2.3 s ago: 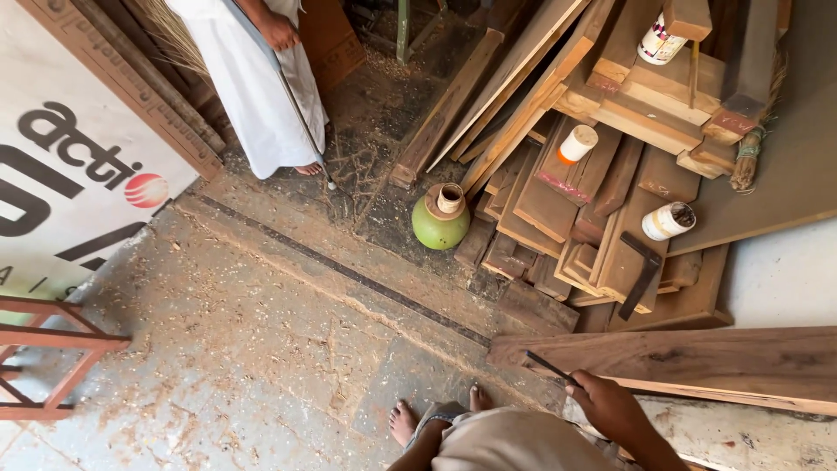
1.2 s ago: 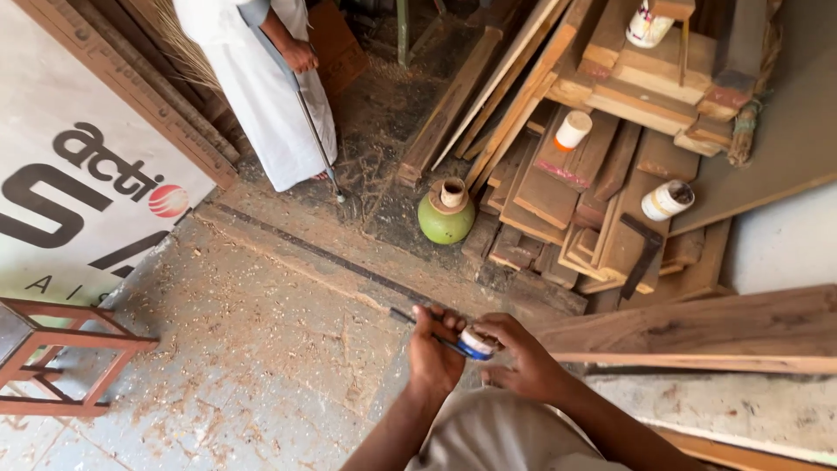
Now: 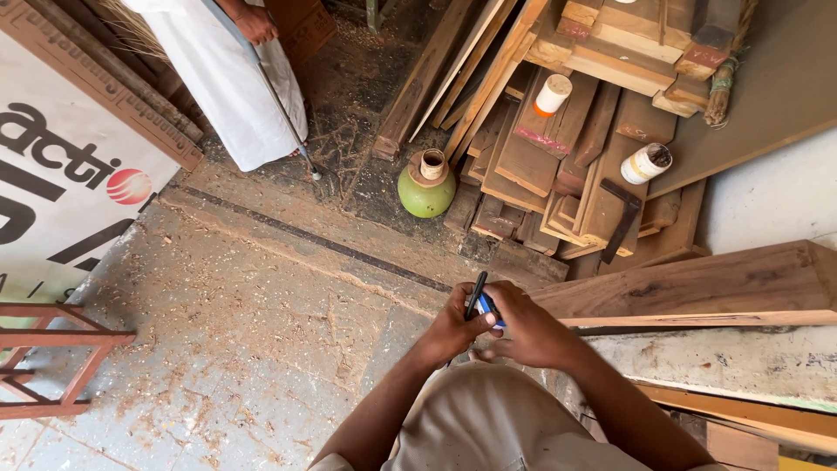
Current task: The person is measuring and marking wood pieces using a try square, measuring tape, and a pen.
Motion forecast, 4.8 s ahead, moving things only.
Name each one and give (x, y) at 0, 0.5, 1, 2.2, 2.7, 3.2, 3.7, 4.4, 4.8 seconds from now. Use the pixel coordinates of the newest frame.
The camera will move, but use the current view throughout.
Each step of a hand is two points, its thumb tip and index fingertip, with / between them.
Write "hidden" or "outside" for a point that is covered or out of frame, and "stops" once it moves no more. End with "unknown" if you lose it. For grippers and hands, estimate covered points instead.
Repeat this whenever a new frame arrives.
blue and white tape measure with green blade: (489, 311) (645, 325) hidden outside outside (713, 268) (383, 314) (277, 305) (230, 326)
black pen: (475, 298) (396, 327) (351, 344) (356, 384) (356, 384) (353, 369) (382, 320) (276, 305) (227, 327)
dark wooden plank with yellow edge: hidden hidden hidden hidden hidden (346, 158) (346, 158) (351, 125) (374, 136)
left hand: (494, 317)/(485, 296) (306, 297)/(316, 294) (363, 349)/(363, 364) (372, 378)/(369, 390) (375, 392)/(370, 389) (361, 371)/(350, 367) (373, 311)/(390, 308) (243, 301)/(277, 293) (194, 321)/(231, 315)
right hand: (485, 351)/(480, 290) (634, 338)/(636, 311) unknown

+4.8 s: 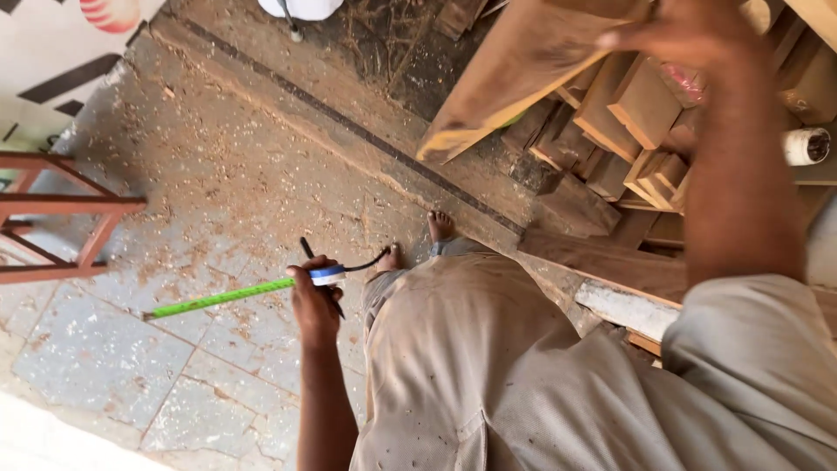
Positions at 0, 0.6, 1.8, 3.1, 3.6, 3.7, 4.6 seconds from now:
blue and white tape measure with green blade: (324, 275) (297, 269) (257, 283) (373, 196) (416, 208) (420, 207) (427, 222)
black pen: (322, 276) (291, 274) (250, 290) (363, 199) (408, 206) (412, 204) (418, 222)
dark wooden plank with yellow edge: (536, 65) (554, 144) (608, 178) (723, 301) (699, 308) (689, 304) (756, 281)
left hand: (288, 267)/(323, 259) (261, 256)/(296, 254) (226, 268)/(259, 270) (363, 166)/(376, 189) (415, 181)/(420, 200) (419, 176)/(426, 201) (419, 195)/(426, 213)
right hand: (600, 46)/outside (594, 169)/(681, 83) (650, 200)/(720, 195) outside (763, 346)/(810, 408) (736, 335)/(807, 401) outside

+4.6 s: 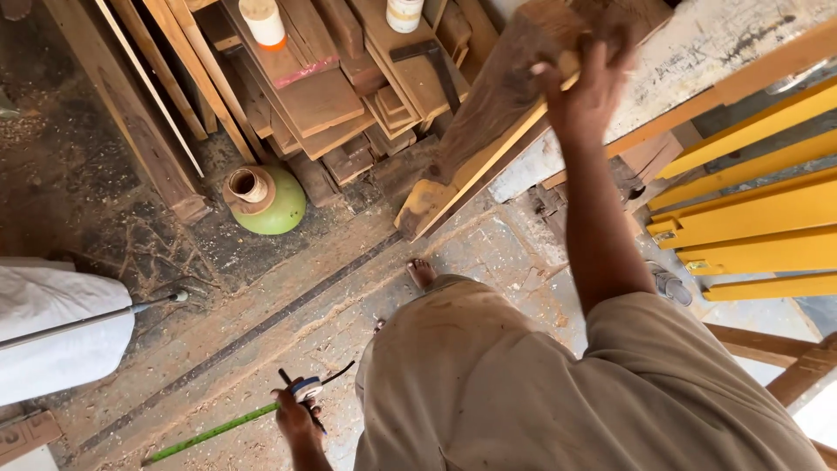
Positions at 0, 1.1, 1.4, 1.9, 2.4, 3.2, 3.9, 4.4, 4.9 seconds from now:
blue and white tape measure with green blade: (306, 389) (341, 461) outside outside (354, 460) (366, 465) outside outside outside
black pen: (301, 399) (321, 465) outside outside (334, 468) outside outside outside outside
left hand: (272, 392)/(300, 382) (307, 469)/(335, 462) outside outside outside/(344, 464) outside outside outside outside
right hand: (551, 55)/(580, 36) (434, 148)/(444, 132) (386, 186)/(394, 173) (346, 213)/(349, 202) (332, 185)/(337, 174) (302, 221)/(306, 208) (241, 265)/(235, 247) (150, 321)/(149, 305) (11, 304)/outside

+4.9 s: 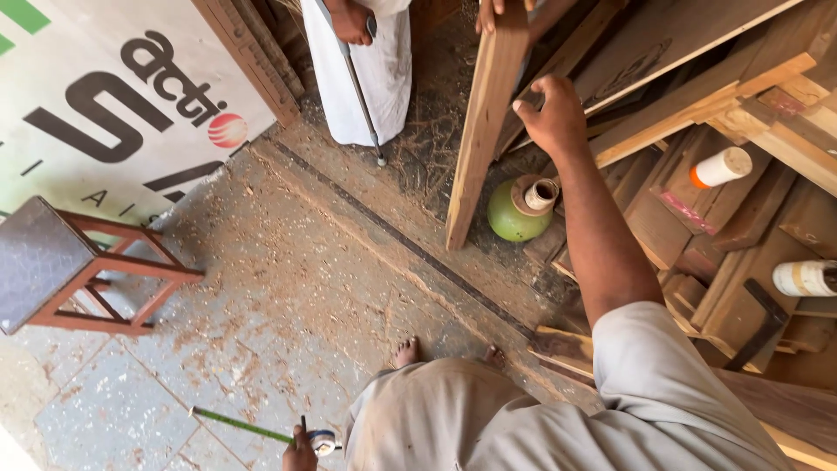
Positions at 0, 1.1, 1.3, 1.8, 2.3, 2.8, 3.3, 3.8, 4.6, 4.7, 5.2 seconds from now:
blue and white tape measure with green blade: (322, 442) (323, 389) (321, 392) (341, 389) (340, 359) (347, 352) (365, 336) (392, 342) (388, 336) (383, 344) (419, 364)
black pen: (303, 429) (309, 373) (308, 376) (330, 371) (332, 341) (340, 333) (364, 314) (395, 323) (394, 316) (388, 324) (419, 342)
shorter reddish-brown wooden plank: (484, 124) (518, 201) (514, 231) (504, 267) (491, 315) (543, 388) (592, 389) (644, 413) (623, 470) outside (679, 462)
left hand: (300, 418)/(314, 430) (306, 366)/(314, 383) (304, 375)/(312, 391) (327, 360)/(335, 376) (328, 333)/(333, 347) (339, 323)/(341, 339) (368, 314)/(377, 312) (399, 313)/(388, 334) (400, 308)/(386, 325) (395, 316)/(384, 336) (423, 335)/(412, 351)
right hand: (515, 103)/(534, 89) (567, 209)/(593, 165) (582, 205)/(598, 200) (557, 269)/(592, 231) (524, 361)/(563, 322) (578, 417)/(620, 387) (629, 454)/(664, 409) outside/(765, 441) outside outside outside

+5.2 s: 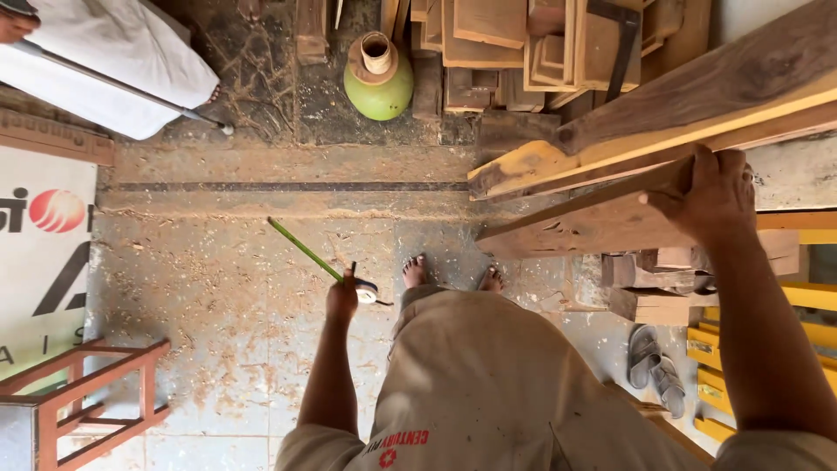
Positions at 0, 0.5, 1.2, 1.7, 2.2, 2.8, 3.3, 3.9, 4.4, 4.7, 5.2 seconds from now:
blue and white tape measure with green blade: (365, 292) (370, 308) (482, 262) (696, 260) (832, 183) (792, 170) outside outside outside (805, 181) (642, 207)
black pen: (352, 275) (361, 290) (467, 261) (277, 285) (404, 376) (419, 406) (411, 402) (410, 402) (404, 385) (388, 378) (355, 361)
shorter reddish-brown wooden plank: (595, 220) (618, 221) (645, 213) stops
left hand: (348, 268)/(354, 285) (360, 282)/(360, 300) (469, 252)/(472, 254) (263, 264)/(282, 261) (403, 349)/(413, 363) (417, 380)/(426, 391) (409, 375)/(418, 383) (409, 374)/(417, 384) (404, 364)/(411, 367) (388, 353)/(397, 364) (355, 338)/(363, 347)
right hand: (642, 204)/(698, 146) (723, 188)/(768, 168) (473, 279)/(482, 243) (663, 267)/(663, 243) outside (768, 192)/(787, 196) outside outside outside (804, 192)/(791, 171) (648, 230)/(632, 206)

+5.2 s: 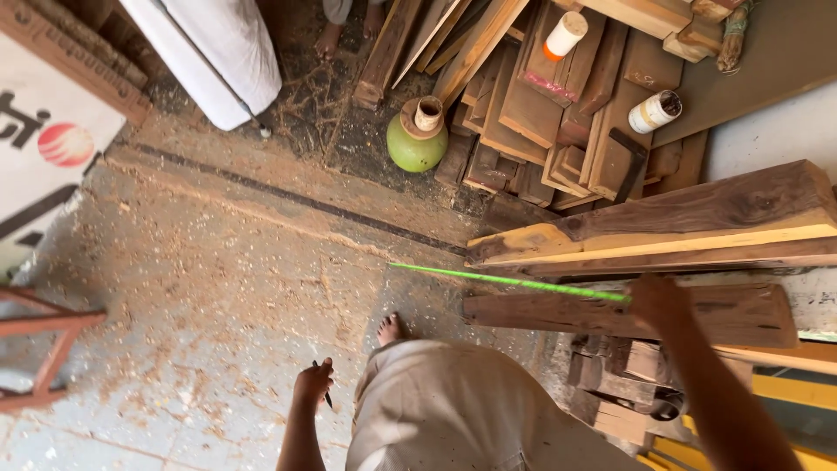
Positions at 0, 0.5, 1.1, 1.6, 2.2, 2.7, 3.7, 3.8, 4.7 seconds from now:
blue and white tape measure with green blade: (637, 300) (525, 333) (488, 281) (486, 321) (437, 331) (399, 312) (368, 291) (365, 292) (330, 301)
black pen: (322, 383) (293, 349) (391, 276) (466, 311) (434, 310) (391, 289) (357, 279) (353, 282) (314, 287)
left hand: (331, 358)/(333, 372) (305, 325)/(306, 341) (400, 287)/(402, 285) (485, 292)/(482, 304) (433, 298)/(444, 304) (392, 280)/(401, 288) (368, 262)/(375, 268) (364, 267)/(371, 270) (318, 273)/(331, 282)
right hand: (640, 320)/(628, 297) (518, 336)/(526, 336) (477, 269)/(480, 269) (487, 327)/(492, 311) (509, 352)/(509, 342) (478, 336)/(479, 323) (446, 324)/(454, 320) (448, 326)/(454, 317) (405, 281)/(409, 270)

